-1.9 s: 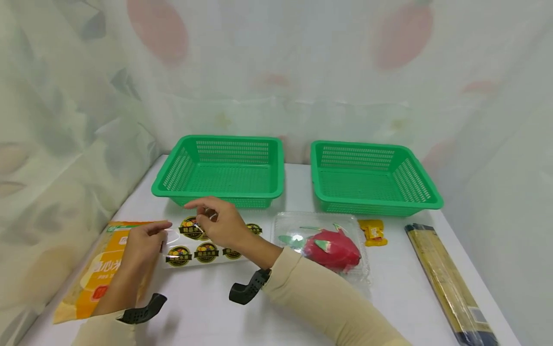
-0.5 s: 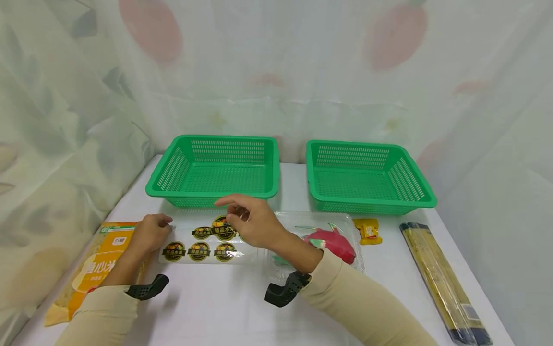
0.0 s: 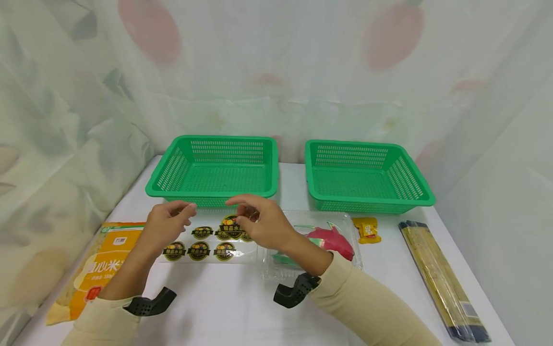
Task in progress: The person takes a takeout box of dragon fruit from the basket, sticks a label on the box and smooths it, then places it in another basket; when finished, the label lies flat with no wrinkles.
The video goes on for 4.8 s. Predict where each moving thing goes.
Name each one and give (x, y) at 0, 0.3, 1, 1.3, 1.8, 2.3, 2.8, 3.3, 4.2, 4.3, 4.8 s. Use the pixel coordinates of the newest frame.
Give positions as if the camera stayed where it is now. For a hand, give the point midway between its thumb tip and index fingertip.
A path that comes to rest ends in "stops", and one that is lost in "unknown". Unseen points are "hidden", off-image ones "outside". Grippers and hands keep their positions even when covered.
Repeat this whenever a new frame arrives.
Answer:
round black and gold label sticker: (232, 227) (239, 225) (254, 226) (260, 225) (271, 226) (286, 225) (301, 227) (308, 230) stops
left hand: (188, 207) (214, 211) (240, 226) (245, 226) (256, 227) (271, 225) (287, 226) (295, 230) (299, 232) stops
right hand: (223, 212) (231, 211) (249, 211) (254, 215) (271, 222) (288, 221) (301, 222) (307, 225) stops

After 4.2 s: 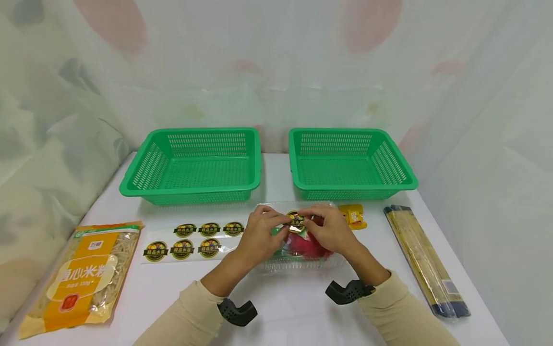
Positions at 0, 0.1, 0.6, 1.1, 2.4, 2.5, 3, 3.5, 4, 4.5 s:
left hand: (284, 225) (285, 225) (285, 225) (286, 227) (287, 225) (286, 225) (281, 225) (273, 223) (264, 219) (251, 215)
right hand: (295, 219) (295, 219) (296, 220) (295, 222) (295, 213) (295, 213) (295, 218) (309, 222) (323, 231) (326, 235)

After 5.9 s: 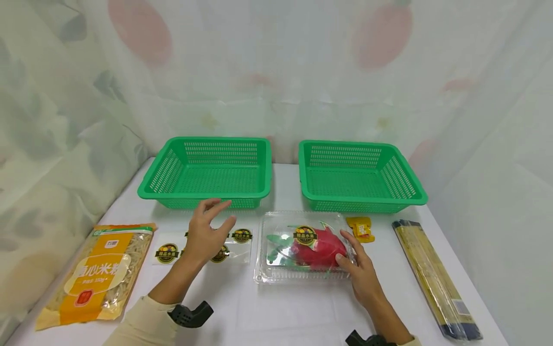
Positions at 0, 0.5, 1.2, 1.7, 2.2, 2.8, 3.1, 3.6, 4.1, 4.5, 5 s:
round black and gold label sticker: (305, 235) (305, 235) (305, 235) (305, 235) (305, 235) (305, 235) (305, 235) (305, 235) (308, 236) (310, 236) (310, 225)
left hand: (226, 210) (212, 202) (183, 186) (160, 177) (148, 177) (145, 178) (152, 179) (156, 182) stops
right hand: (333, 243) (333, 244) (333, 244) (333, 244) (333, 245) (333, 245) (333, 245) (334, 245) (338, 246) (343, 246) (349, 235)

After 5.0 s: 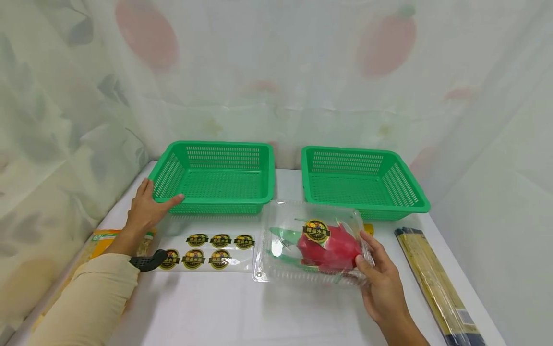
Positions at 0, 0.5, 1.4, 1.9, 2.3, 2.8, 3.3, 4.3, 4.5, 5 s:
round black and gold label sticker: (315, 232) (306, 203) (278, 156) (250, 140) (229, 140) (218, 146) (214, 156) (212, 165) (210, 168) (209, 169)
clear takeout box of dragon fruit: (312, 244) (301, 217) (273, 174) (246, 157) (224, 156) (217, 160) (213, 168) (211, 175) stops
right hand: (354, 242) (348, 212) (318, 164) (284, 146) (257, 145) (243, 151) (237, 158) (230, 165) (230, 171) (233, 172)

